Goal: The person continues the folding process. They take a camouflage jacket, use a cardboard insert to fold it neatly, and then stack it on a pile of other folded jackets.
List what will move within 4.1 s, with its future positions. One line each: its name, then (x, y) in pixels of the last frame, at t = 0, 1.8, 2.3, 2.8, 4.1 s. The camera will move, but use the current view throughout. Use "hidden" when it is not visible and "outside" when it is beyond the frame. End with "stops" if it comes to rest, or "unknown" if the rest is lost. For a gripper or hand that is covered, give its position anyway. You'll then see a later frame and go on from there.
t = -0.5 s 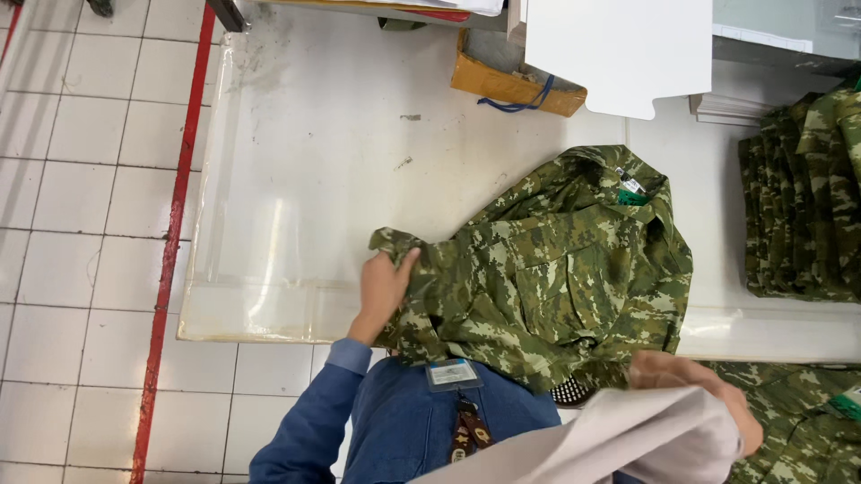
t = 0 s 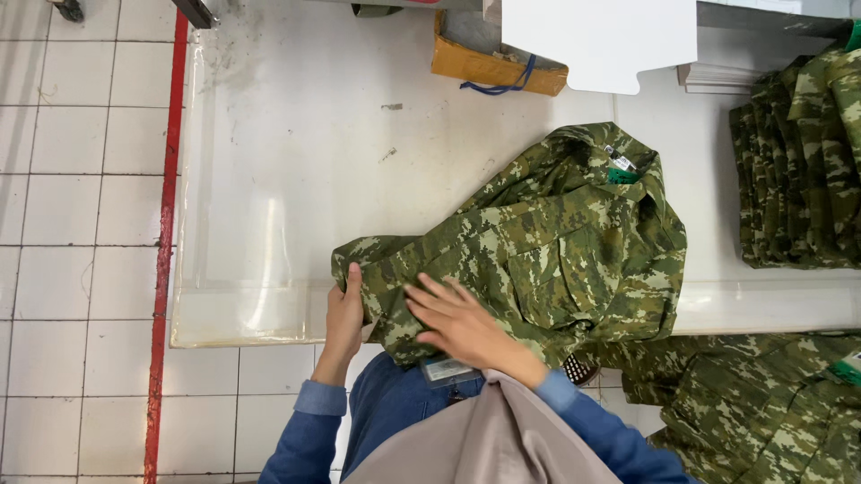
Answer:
green camouflage jacket: (527, 258) hidden (531, 214) (481, 197) (478, 227)

